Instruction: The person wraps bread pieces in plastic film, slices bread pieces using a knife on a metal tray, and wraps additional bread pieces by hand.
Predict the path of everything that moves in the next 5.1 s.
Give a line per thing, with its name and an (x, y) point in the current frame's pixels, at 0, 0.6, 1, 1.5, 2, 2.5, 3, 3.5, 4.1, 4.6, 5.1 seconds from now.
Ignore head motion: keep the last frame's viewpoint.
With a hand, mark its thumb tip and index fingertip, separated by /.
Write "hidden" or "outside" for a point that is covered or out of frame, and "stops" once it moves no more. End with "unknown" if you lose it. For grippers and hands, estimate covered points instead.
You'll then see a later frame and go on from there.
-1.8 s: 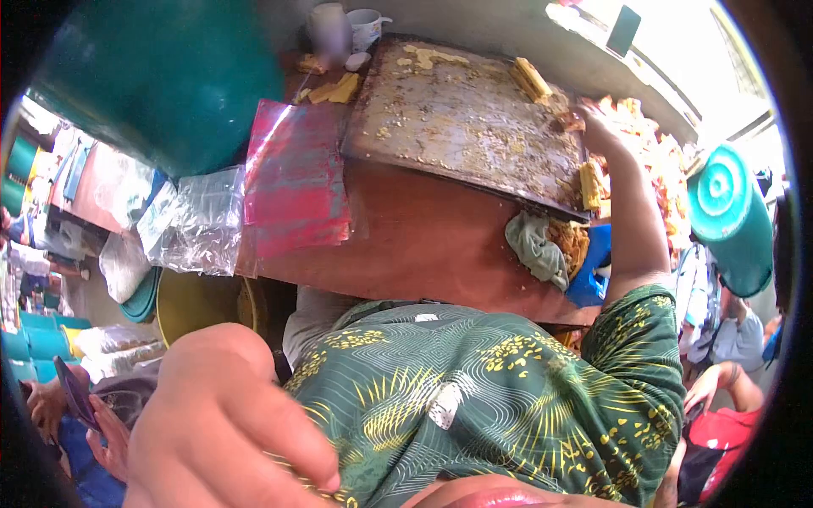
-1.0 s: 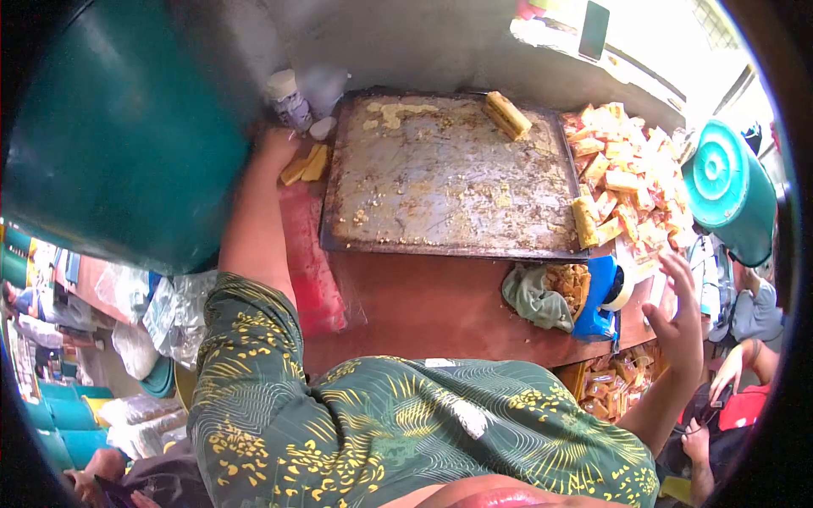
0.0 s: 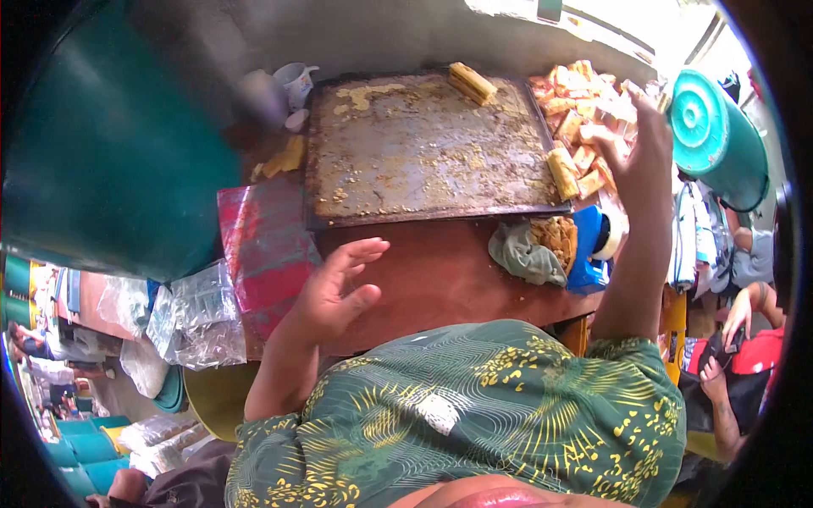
yellow filled bread piece: (473, 84) (467, 73) (490, 142) (466, 207) (411, 177) (387, 179) (376, 175) (371, 174) (372, 184) (386, 176) (383, 175)
black-handled knife: (613, 276) (613, 276) (613, 276) (613, 276) (612, 281) (611, 284) (611, 287) (667, 221) (448, 216) (436, 216) (441, 214)
left hand: (378, 289)/(377, 243) (303, 306)/(310, 278) (384, 262)/(391, 236) (443, 185)/(475, 175) (377, 158)/(420, 150) (352, 156)/(395, 152) (379, 178)/(376, 155) (366, 164)/(365, 154) (368, 171)/(364, 164) (379, 169)/(385, 167) (378, 169)/(378, 164)
right hand: (598, 130)/(615, 90) (463, 86)/(471, 81) (485, 149)/(483, 137) (481, 222)/(481, 196) (607, 260)/(620, 246) (617, 255)/(625, 248) (606, 266)/(619, 249) (664, 233)/(666, 216) (469, 231)/(470, 202) (463, 229)/(464, 208) (469, 227)/(468, 209)

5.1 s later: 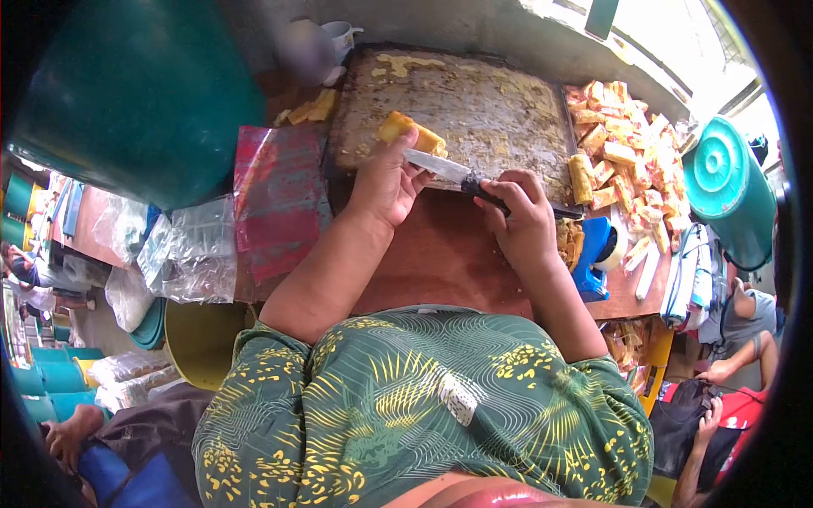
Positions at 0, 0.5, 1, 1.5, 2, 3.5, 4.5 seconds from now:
yellow filled bread piece: (413, 136) (399, 127) (415, 142) (435, 138) (424, 139) (424, 142) (390, 121)
black-handled knife: (465, 179) (494, 170) (508, 186) (498, 168) (483, 157) (456, 169) (489, 187)
left hand: (409, 129)/(409, 126) (418, 147)/(389, 105) (418, 157)/(411, 115) (426, 142)/(428, 130) (432, 145)/(432, 126) (432, 147)/(426, 131) (368, 100)/(406, 105)
right hand: (487, 203)/(489, 184) (506, 198)/(514, 179) (508, 202)/(513, 180) (514, 206)/(509, 181) (505, 199)/(498, 154) (487, 208)/(468, 171) (498, 219)/(497, 176)

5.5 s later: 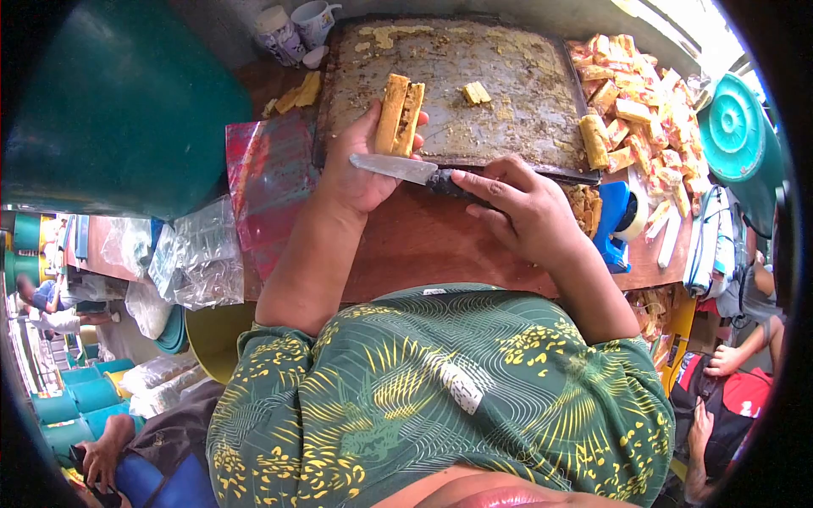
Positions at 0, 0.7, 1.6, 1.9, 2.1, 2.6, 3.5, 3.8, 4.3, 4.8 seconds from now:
yellow filled bread piece: (399, 117) (407, 120) (392, 76) (402, 104) (389, 104) (399, 101) stops
black-handled knife: (432, 175) (439, 175) (491, 135) (490, 121) (469, 122) (434, 101) (430, 102) (427, 102) (434, 108) (447, 104)
left hand: (369, 98)/(410, 99) (378, 105)/(419, 107) (399, 90)/(389, 58) (386, 110)/(401, 88) (386, 145)/(376, 90) (419, 125)/(386, 77) stops
right hand: (475, 213)/(453, 177) (484, 213)/(464, 176) (514, 181)/(510, 138) (511, 169)/(508, 128) (496, 167)/(491, 123) (462, 139)/(449, 104) (461, 140)/(446, 106) (460, 140)/(445, 108) (469, 139)/(451, 115) (482, 141)/(465, 109)

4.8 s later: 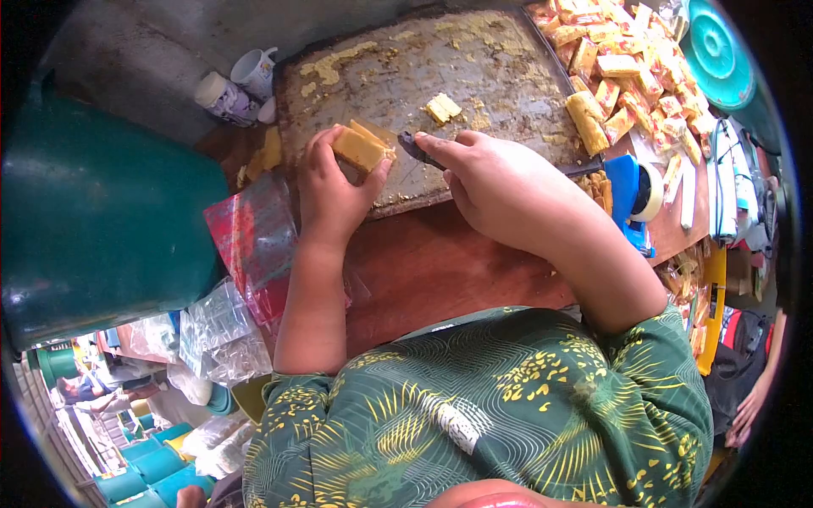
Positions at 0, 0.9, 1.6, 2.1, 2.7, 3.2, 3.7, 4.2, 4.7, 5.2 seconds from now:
yellow filled bread piece: (361, 150) (348, 148) (319, 146) (330, 168) (383, 149) (355, 137) stops
black-handled knife: (406, 142) (426, 165) (428, 178) (440, 188) (470, 175) (453, 176) (421, 179) (415, 175) (416, 171) (419, 164)
thin bread strip: (370, 132) (374, 131) (396, 107) stops
left hand: (384, 164)/(339, 129) (374, 163)/(319, 124) (267, 159)/(325, 118) (275, 140)/(333, 142) (384, 152)/(360, 127) (353, 154)/(345, 129) (345, 150)/(340, 132) stops
right hand: (457, 175)/(429, 141) (478, 203)/(452, 163) (481, 214)/(456, 169) (492, 219)/(469, 184) (520, 208)/(503, 174) (502, 205)/(487, 175) (472, 205)/(456, 179) (466, 203)/(453, 178) stops

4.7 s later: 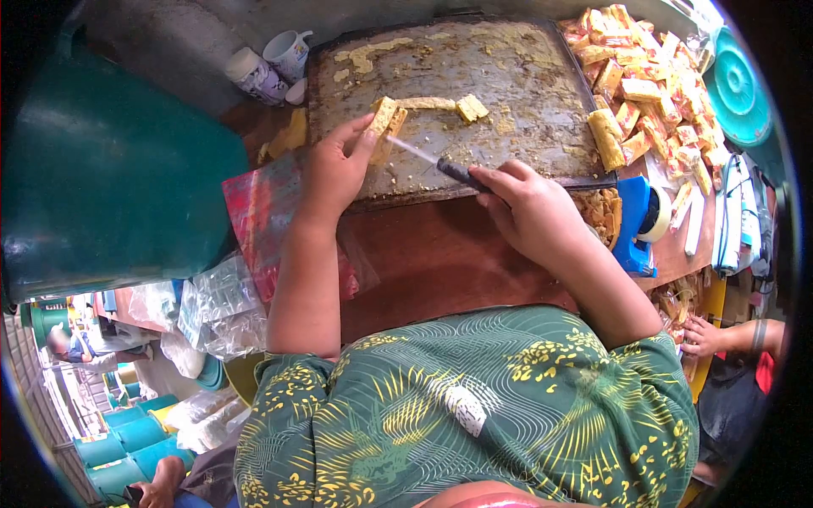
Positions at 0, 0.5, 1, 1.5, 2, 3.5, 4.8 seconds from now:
black-handled knife: (442, 165) (445, 159) (442, 159) (441, 160) (449, 142) (444, 138) (440, 163)
right hand: (487, 201)/(476, 174) (487, 196)/(477, 172) (487, 193)/(476, 171) (487, 195)/(475, 171) (495, 176)/(485, 151) (489, 170)/(480, 148) (487, 192)/(474, 169)

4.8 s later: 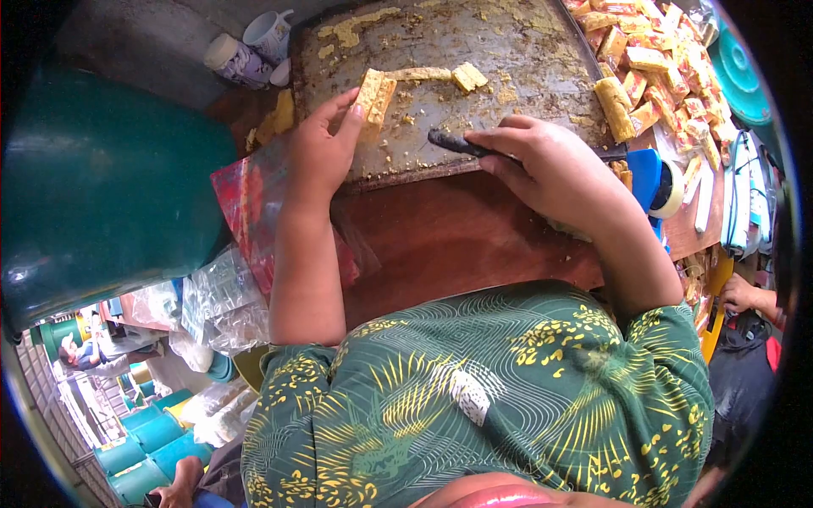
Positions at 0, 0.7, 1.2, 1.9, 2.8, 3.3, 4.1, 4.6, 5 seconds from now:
yellow filled bread piece: (375, 102) (379, 103) (422, 121) (552, 104) (504, 235) (532, 230) (460, 268) (465, 276) (470, 265)
black-handled knife: (437, 137) (483, 102) (555, 88) hidden (552, 117) stops
clear plastic film sheet: hidden hidden hidden hidden (302, 250) (462, 297) (457, 339) (457, 339) (471, 278)
left hand: (358, 112)/(356, 95) (370, 115)/(361, 95) (419, 147)/(405, 102) (290, 212)/(275, 200) (286, 231)/(277, 224) (480, 315)/(466, 284) (442, 303)/(406, 260) (424, 279)/(393, 244) (452, 280)/(459, 269)
right hand: (491, 168)/(475, 143) (535, 136)/(522, 111) (569, 155)/(566, 117) (549, 127)/(559, 86) (506, 255)/(504, 216) (543, 241)/(526, 215) (470, 283)/(459, 251) (505, 334)/(494, 320) (500, 284)/(495, 279)

